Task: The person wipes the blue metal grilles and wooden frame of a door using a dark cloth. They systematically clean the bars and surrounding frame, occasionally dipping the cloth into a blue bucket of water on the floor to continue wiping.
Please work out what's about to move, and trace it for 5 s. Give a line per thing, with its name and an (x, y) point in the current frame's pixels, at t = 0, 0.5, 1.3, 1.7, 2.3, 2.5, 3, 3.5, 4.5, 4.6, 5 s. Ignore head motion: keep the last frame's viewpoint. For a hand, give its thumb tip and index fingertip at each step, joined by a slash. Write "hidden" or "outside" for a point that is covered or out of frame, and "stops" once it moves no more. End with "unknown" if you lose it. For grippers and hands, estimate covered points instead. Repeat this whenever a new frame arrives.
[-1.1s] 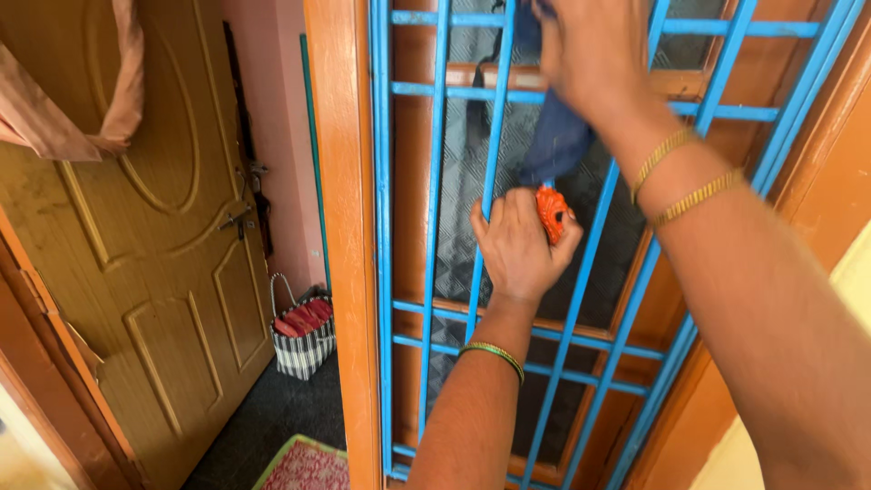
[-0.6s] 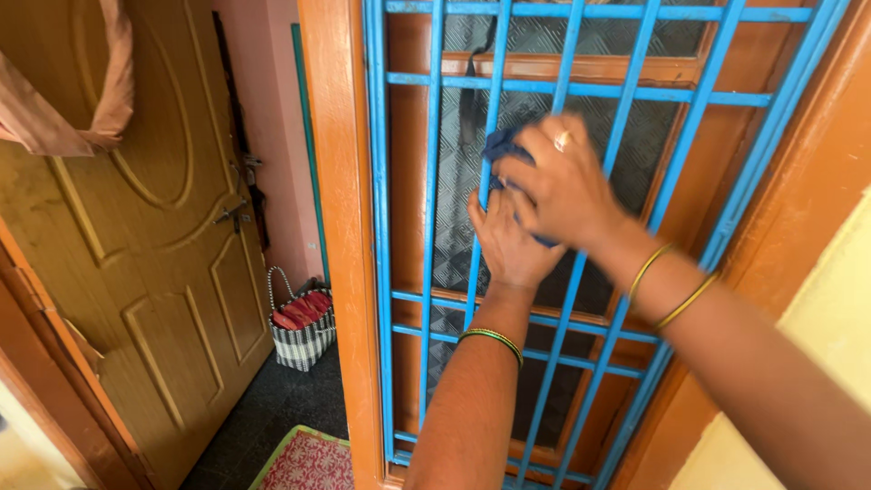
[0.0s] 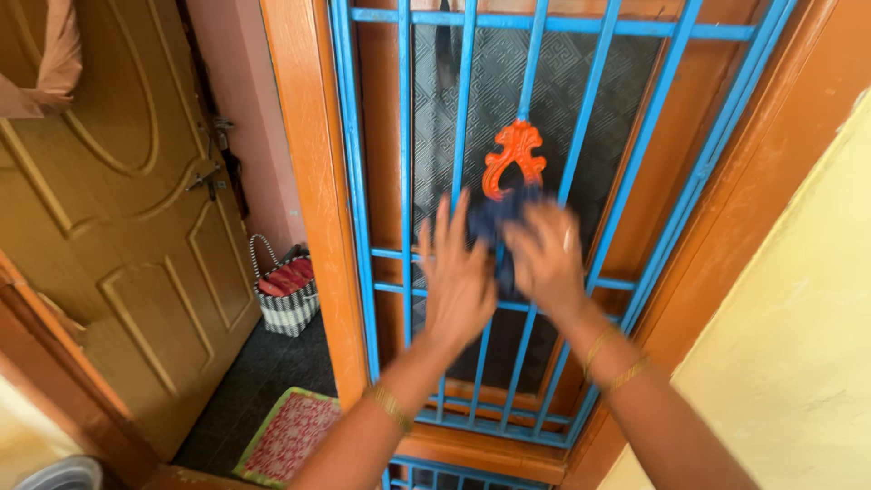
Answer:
dark blue cloth: (502, 227) (495, 423) (472, 433) (436, 425) (461, 436) (440, 429) (485, 451) (415, 436) (348, 437) (350, 431) (364, 438)
left hand: (481, 274)/(484, 247) (457, 436)/(459, 417) (524, 470)/(519, 439) (443, 455)/(452, 430) (490, 479)/(498, 436) (453, 459)/(471, 433) outside/(508, 456) (430, 458)/(436, 444) (383, 460)/(374, 412) (387, 458)/(382, 407) (400, 460)/(380, 408)
right hand: (513, 245)/(506, 226) (490, 467)/(475, 451) (550, 362)/(559, 352) (550, 361)/(563, 353) (547, 401)/(534, 379) (520, 461)/(516, 438) (516, 468)/(520, 432) (499, 466)/(524, 431) stops

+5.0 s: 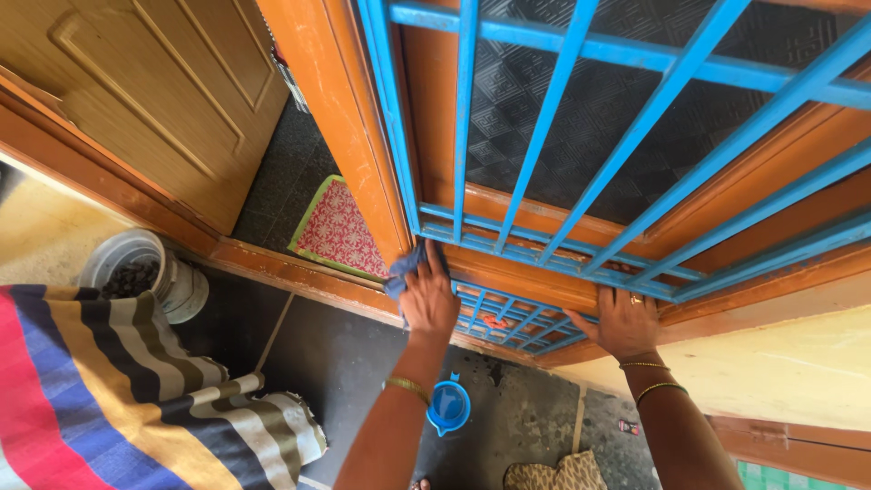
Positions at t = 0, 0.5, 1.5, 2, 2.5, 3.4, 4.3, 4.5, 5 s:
dark blue cloth: (406, 271) (414, 262) (381, 277) (419, 289) (435, 291) (610, 318) outside outside outside
left hand: (447, 295)/(423, 240) (442, 284)/(430, 239) (420, 297)/(413, 258) (446, 307)/(447, 267) (465, 306)/(449, 268) (559, 311)/(571, 267) outside outside outside
right hand: (568, 312)/(604, 279) (569, 314)/(604, 278) (568, 313)/(605, 281) (568, 318)/(603, 284) (570, 321)/(602, 287) (586, 319)/(616, 301) outside outside unknown

